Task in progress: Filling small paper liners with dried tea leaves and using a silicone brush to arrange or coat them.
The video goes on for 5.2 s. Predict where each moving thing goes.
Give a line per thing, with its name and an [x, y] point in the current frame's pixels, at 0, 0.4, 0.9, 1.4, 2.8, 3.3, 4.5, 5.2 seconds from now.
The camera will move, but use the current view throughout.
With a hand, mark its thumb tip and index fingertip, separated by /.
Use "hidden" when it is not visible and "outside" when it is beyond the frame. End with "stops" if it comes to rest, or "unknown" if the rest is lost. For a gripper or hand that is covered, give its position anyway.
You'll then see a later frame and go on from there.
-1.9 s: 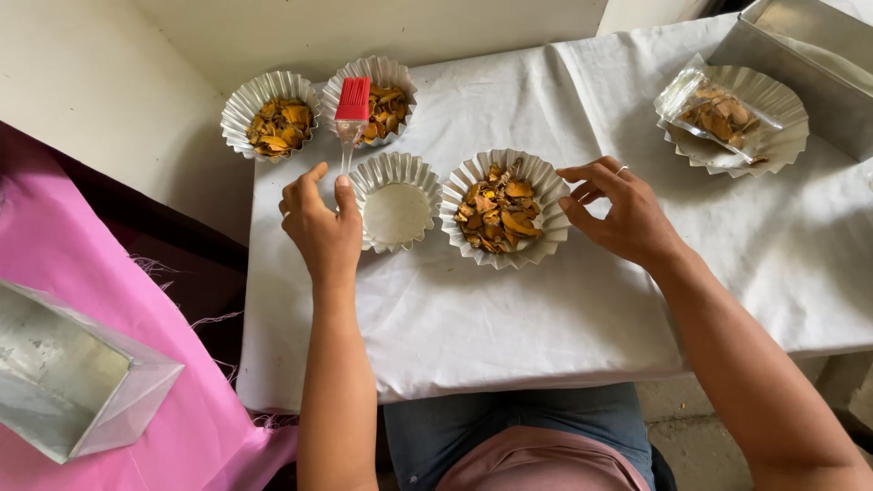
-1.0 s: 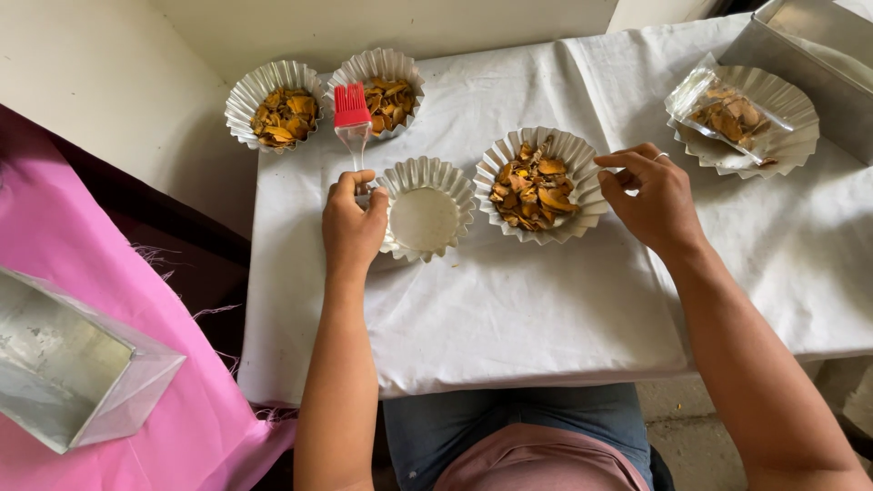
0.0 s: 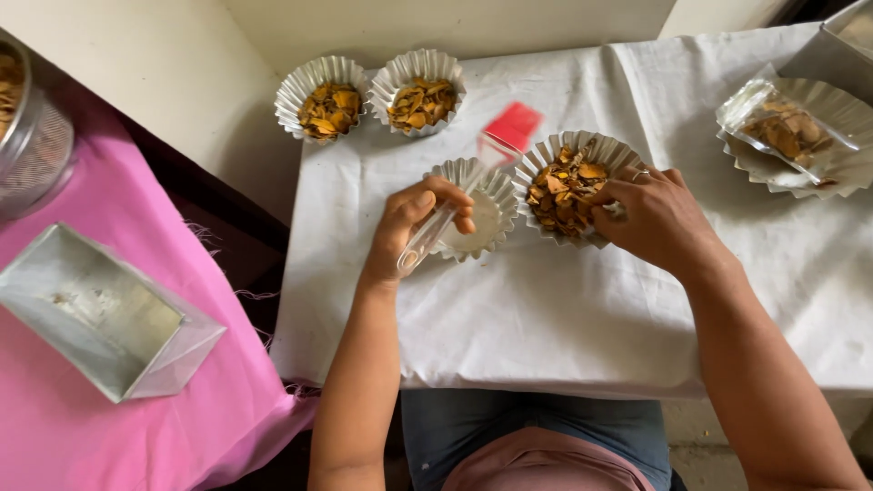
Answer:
red silicone brush with clear handle: [468, 185] [542, 194] [556, 191] [410, 134] [401, 144] [382, 163] [403, 160] [499, 184]
long curved dried orange slice: hidden hidden hidden [579, 152] [458, 220] [458, 220] hidden hidden
left hand: [429, 199]/[469, 200] [484, 177]/[563, 186] [565, 205]/[570, 186] [401, 118]/[431, 124] [425, 127]/[424, 126] [403, 146]/[403, 141] [431, 148]/[424, 146] [542, 184]/[512, 176]
right hand: [591, 211]/[601, 206] [605, 180]/[611, 165] [592, 197]/[593, 184] [595, 177]/[586, 160] [555, 204]/[565, 180] [586, 181]/[588, 170] [571, 200]/[568, 184] [580, 177]/[579, 163]

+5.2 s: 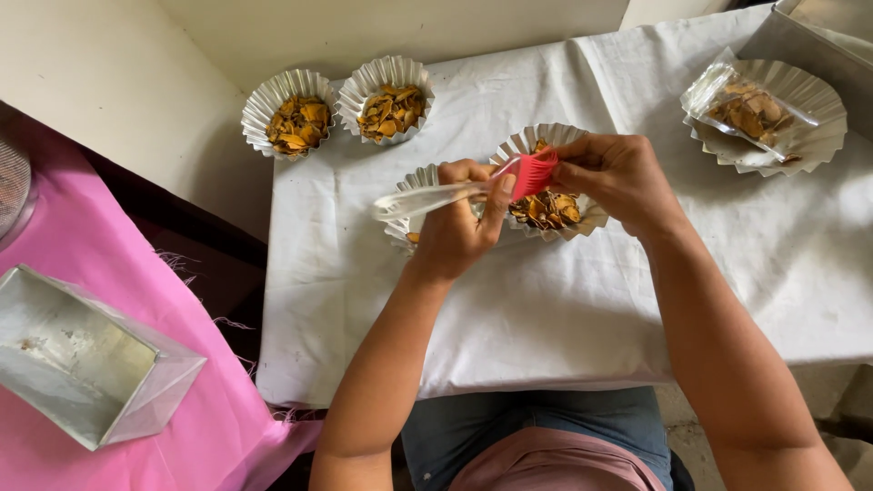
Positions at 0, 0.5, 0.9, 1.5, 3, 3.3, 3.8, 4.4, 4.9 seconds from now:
red silicone brush with clear handle: [471, 188] [368, 175] [394, 179] [465, 183] [367, 169] [390, 172] [355, 170] [364, 162] [368, 159]
left hand: [513, 185]/[483, 179] [409, 147]/[380, 158] [434, 153]/[408, 159] [502, 177]/[481, 176] [414, 147]/[395, 152] [439, 156]/[418, 159] [403, 144]/[380, 147] [407, 138]/[384, 140] [416, 144]/[393, 142]
right hand: [552, 173]/[550, 159] [510, 185]/[497, 169] [536, 210]/[536, 202] [554, 155]/[558, 155] [569, 157]/[566, 138] [563, 155]/[560, 142] [524, 169]/[523, 158] [540, 208]/[543, 189] [546, 169]/[543, 161]

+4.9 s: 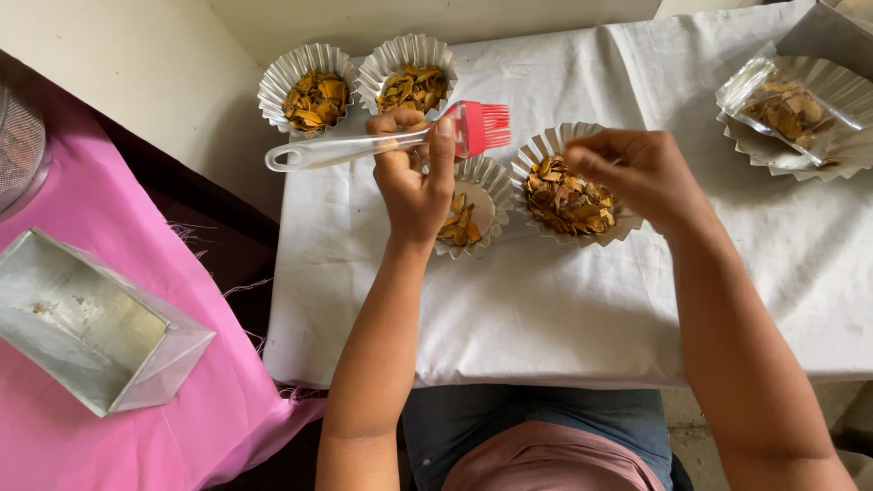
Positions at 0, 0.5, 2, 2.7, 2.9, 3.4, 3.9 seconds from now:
red silicone brush with clear handle: [393, 140] [370, 162] [269, 158] [272, 156] [273, 154] [316, 151] [360, 153]
round dried orange slice: hidden [550, 147] [442, 195] stops
left hand: [444, 127]/[419, 124] [425, 131]/[398, 136] [290, 121]/[261, 131] [287, 123]/[261, 129] [291, 122]/[265, 126] [347, 119]/[322, 117] [405, 126]/[377, 116]
right hand: [575, 161]/[570, 153] [548, 152]/[544, 136] unknown

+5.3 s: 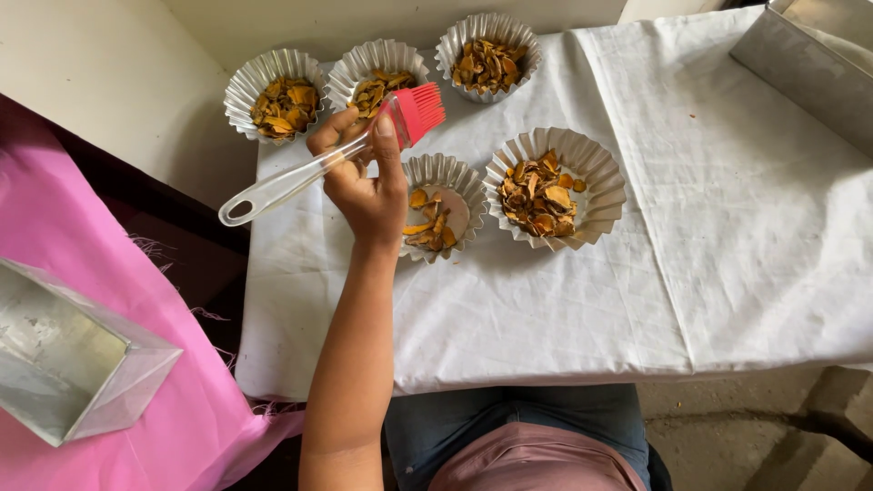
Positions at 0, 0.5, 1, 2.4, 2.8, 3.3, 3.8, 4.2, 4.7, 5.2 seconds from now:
red silicone brush with clear handle: [336, 157] [345, 153] [371, 158] [377, 169] [389, 171] [415, 190] [381, 175] [387, 176] [438, 194] [414, 203]
left hand: [382, 123]/[352, 116] [395, 123]/[362, 113] [423, 140]/[399, 125] [423, 140]/[397, 127] [441, 147]/[414, 131] [469, 161]/[452, 150] [431, 145]/[400, 127] [436, 149]/[408, 130] [495, 186]/[477, 165] [471, 174]/[450, 160]

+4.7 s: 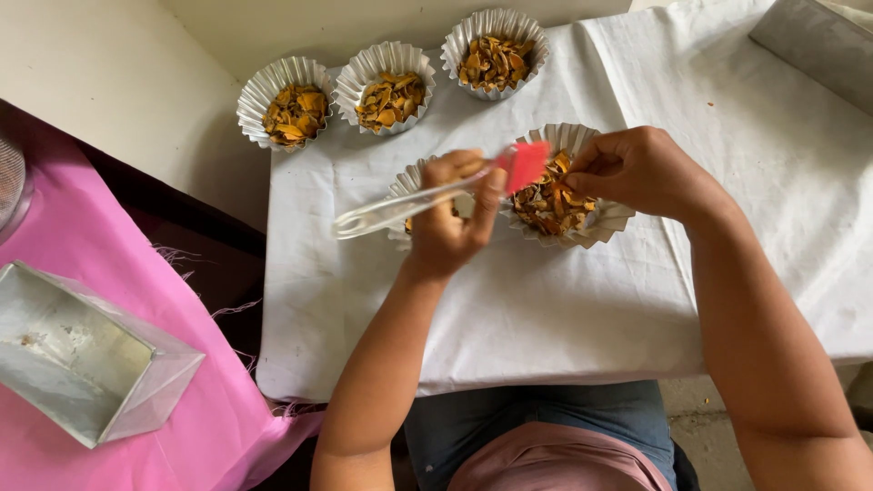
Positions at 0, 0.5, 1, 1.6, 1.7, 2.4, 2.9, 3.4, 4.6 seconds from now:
red silicone brush with clear handle: [445, 192] [421, 202] [387, 184] [408, 182] [409, 182] [462, 191] [374, 173] [372, 139] [448, 147]
left hand: [501, 183]/[482, 162] [477, 171]/[455, 159] [437, 148]/[408, 136] [455, 152]/[429, 136] [457, 153]/[431, 137] [507, 176]/[490, 162] [418, 133]/[390, 127] [418, 124]/[396, 111] [501, 126]/[478, 103]
right hand: [572, 185]/[573, 183] [553, 185]/[550, 171] [551, 171]/[541, 141] [550, 179]/[550, 168] [556, 172]/[554, 162] [566, 160]/[562, 159] [480, 204]/[470, 186] [634, 163]/[624, 134] [609, 188]/[616, 174]

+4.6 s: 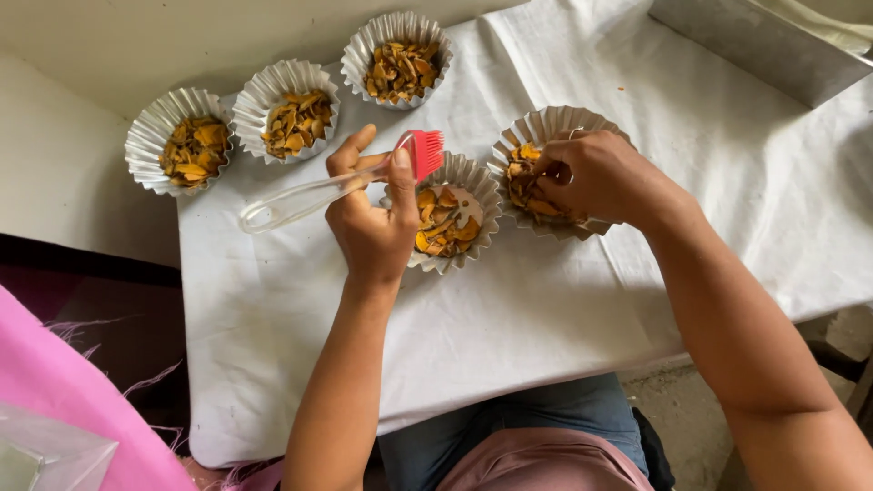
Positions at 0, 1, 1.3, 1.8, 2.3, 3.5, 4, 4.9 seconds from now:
red silicone brush with clear handle: [346, 181] [451, 207] [349, 212] [354, 206] [376, 211] [327, 208] [345, 157] [317, 154]
small fluted metal cup: [445, 213] [445, 213] [445, 213] [445, 213] [445, 213] [439, 219] [386, 207] [386, 207]
left hand: [400, 151]/[370, 129] [498, 191]/[479, 167] [404, 170]/[372, 155] [401, 168]/[374, 153] [424, 177]/[399, 161] [381, 171]/[350, 157] [394, 169]/[384, 163] [351, 163]/[337, 154]
right hand: [535, 191]/[540, 174] [567, 134]/[558, 124] [493, 169]/[484, 155] [533, 194]/[537, 160] [525, 188]/[523, 167] [460, 220]/[452, 197] [582, 135]/[593, 130] [485, 240]/[490, 194]

